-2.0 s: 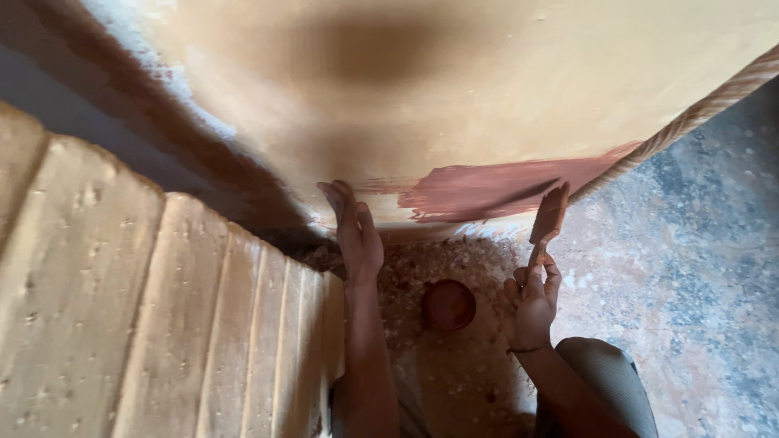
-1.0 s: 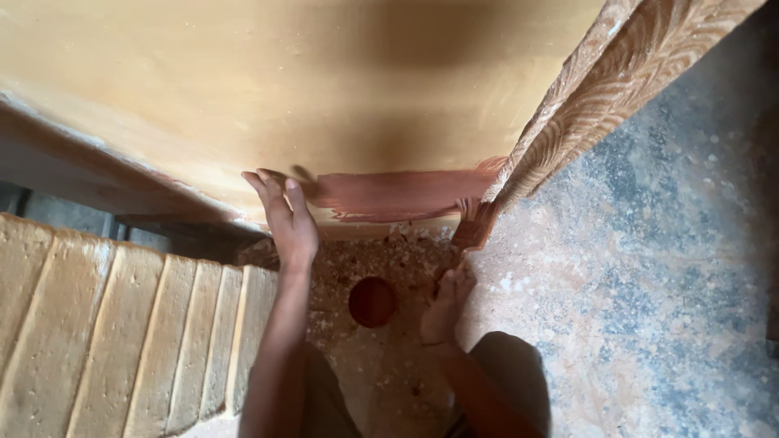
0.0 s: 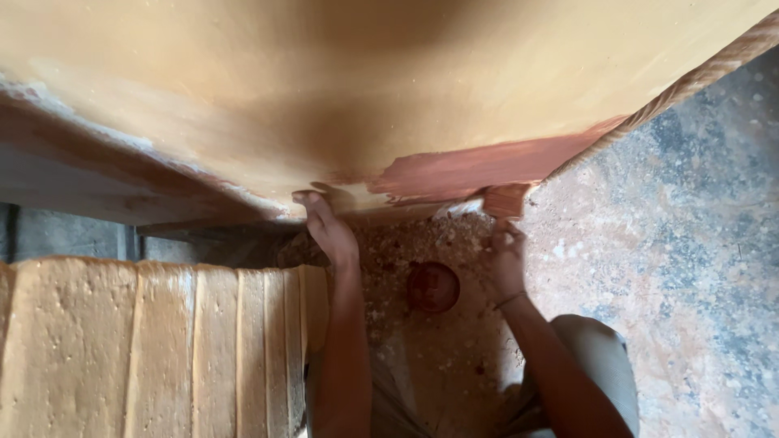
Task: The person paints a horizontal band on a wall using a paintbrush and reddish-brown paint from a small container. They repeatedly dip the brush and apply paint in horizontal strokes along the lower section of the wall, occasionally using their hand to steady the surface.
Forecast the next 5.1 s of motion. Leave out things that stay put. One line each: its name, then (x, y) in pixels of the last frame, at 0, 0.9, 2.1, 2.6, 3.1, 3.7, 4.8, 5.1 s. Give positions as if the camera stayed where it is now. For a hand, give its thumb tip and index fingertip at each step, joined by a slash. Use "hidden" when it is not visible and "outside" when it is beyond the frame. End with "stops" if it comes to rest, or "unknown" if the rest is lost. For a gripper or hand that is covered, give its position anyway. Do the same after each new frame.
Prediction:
flat paintbrush with wooden handle: (503, 211) (604, 210) (460, 218) (575, 208) (496, 210) (502, 211) (409, 224) (512, 211)
right hand: (501, 226)/(502, 224) (580, 230)/(592, 221) (471, 242)/(460, 225) (555, 228)/(564, 218) (493, 232)/(497, 222) (507, 234)/(497, 215) (433, 259)/(432, 246) (505, 241)/(511, 223)

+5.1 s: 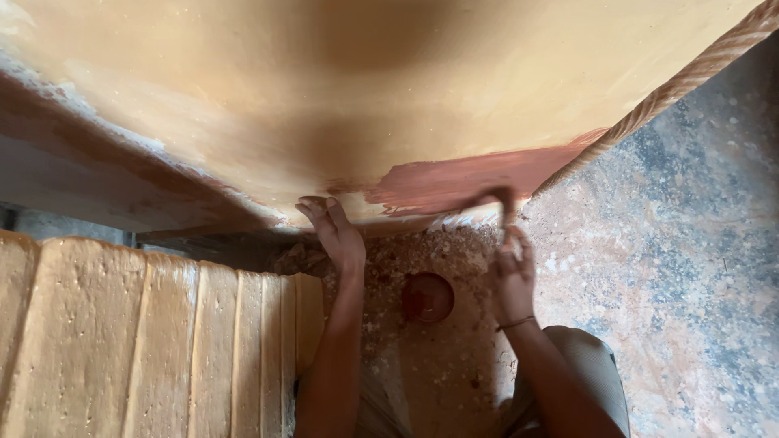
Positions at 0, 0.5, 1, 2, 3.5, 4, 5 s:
flat paintbrush with wooden handle: (509, 218) (530, 209) (438, 223) (541, 213) (504, 214) (525, 207) (567, 218)
left hand: (329, 200)/(300, 196) (368, 203)/(324, 191) (366, 203)/(327, 187) (362, 205)/(325, 191) (360, 210)/(335, 190) (360, 209)/(326, 193) (359, 209)/(327, 193)
right hand: (503, 247)/(508, 229) (511, 240)/(526, 223) (444, 268)/(449, 243) (529, 249)/(537, 232) (501, 262)/(507, 238) (511, 251)/(525, 228) (549, 250)/(559, 239)

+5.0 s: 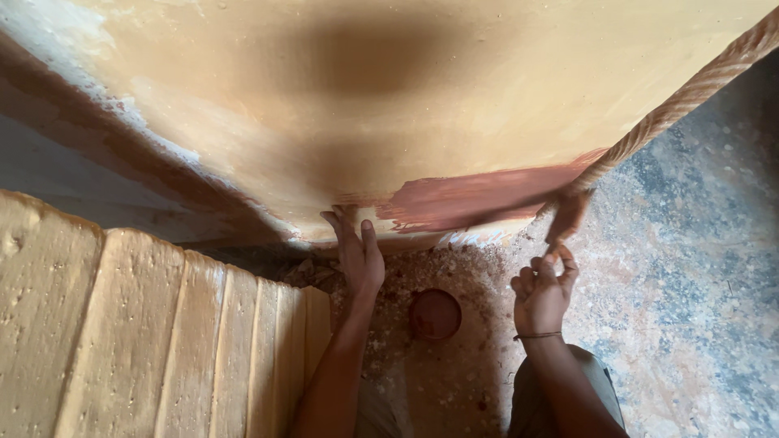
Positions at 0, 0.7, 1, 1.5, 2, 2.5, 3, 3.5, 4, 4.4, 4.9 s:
flat paintbrush with wooden handle: (564, 226) (419, 243) (459, 235) (565, 221) (446, 239) (533, 223) (514, 226) (427, 242) (462, 229) (398, 237) (381, 231)
left hand: (365, 219)/(333, 205) (366, 221)/(332, 206) (367, 221)/(333, 206) (366, 221)/(332, 206) (364, 222)/(329, 205) (367, 224)/(332, 207) (370, 224)/(342, 205) (366, 225)/(334, 209) (359, 223)/(330, 204) (329, 228)/(301, 205) (313, 237)/(291, 212)
right hand: (548, 258)/(557, 247) (438, 288)/(436, 268) (467, 271)/(465, 253) (545, 257)/(556, 244) (458, 285)/(457, 262) (520, 269)/(529, 252) (501, 265)/(513, 245) (449, 290)/(445, 264) (455, 284)/(467, 260) (400, 278)/(402, 256) (393, 271)/(391, 250)

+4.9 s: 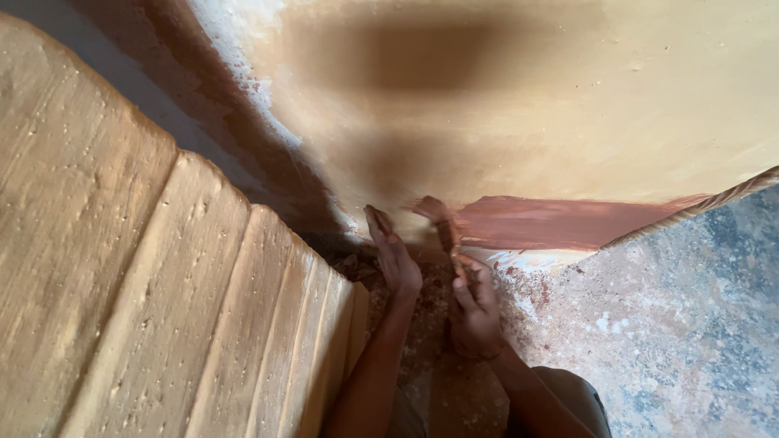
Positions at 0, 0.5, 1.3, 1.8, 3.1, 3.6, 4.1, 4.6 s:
flat paintbrush with wooden handle: (449, 241) (545, 260) (435, 256) (501, 257) (512, 260) (634, 264) (495, 267) (597, 264)
left hand: (389, 236)/(365, 209) (399, 231)/(368, 209) (401, 229)/(375, 206) (402, 229)/(377, 206) (403, 231)/(379, 207) stops
right hand: (457, 282)/(455, 262) (525, 303)/(537, 287) (450, 302)/(450, 282) (501, 297)/(504, 278) (512, 297)/(514, 278) (612, 298)/(623, 284) (511, 314)/(509, 292) (583, 301)/(592, 285)

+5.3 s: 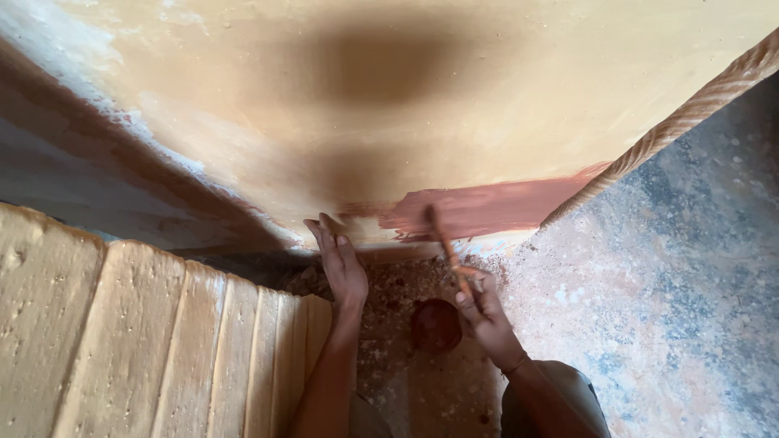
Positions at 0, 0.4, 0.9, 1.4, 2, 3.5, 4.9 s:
flat paintbrush with wooden handle: (450, 252) (501, 244) (529, 237) (478, 243) (498, 240) (466, 247) (508, 240)
left hand: (339, 235)/(321, 215) (342, 236)/(323, 215) (343, 237)/(323, 215) (345, 235)/(325, 213) (353, 235)/(324, 212) stops
right hand: (462, 296)/(459, 274) (502, 279)/(505, 259) (518, 274)/(526, 254) (481, 284)/(481, 264) (493, 281)/(498, 262) (473, 287)/(472, 266) (503, 279)/(509, 261)

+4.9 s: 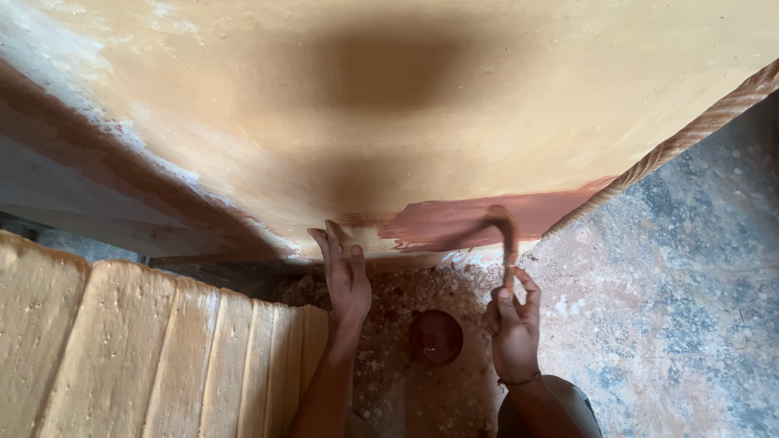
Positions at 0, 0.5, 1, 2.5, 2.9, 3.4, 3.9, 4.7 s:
flat paintbrush with wooden handle: (510, 251) (535, 246) (445, 261) (473, 253) (543, 245) (487, 251) (483, 250) (476, 255)
right hand: (504, 291)/(511, 272) (519, 288)/(532, 268) (460, 308)/(459, 283) (479, 296)/(478, 274) (526, 290)/(540, 272) (483, 298)/(490, 272) (482, 299)/(485, 277) (470, 305)/(481, 276)

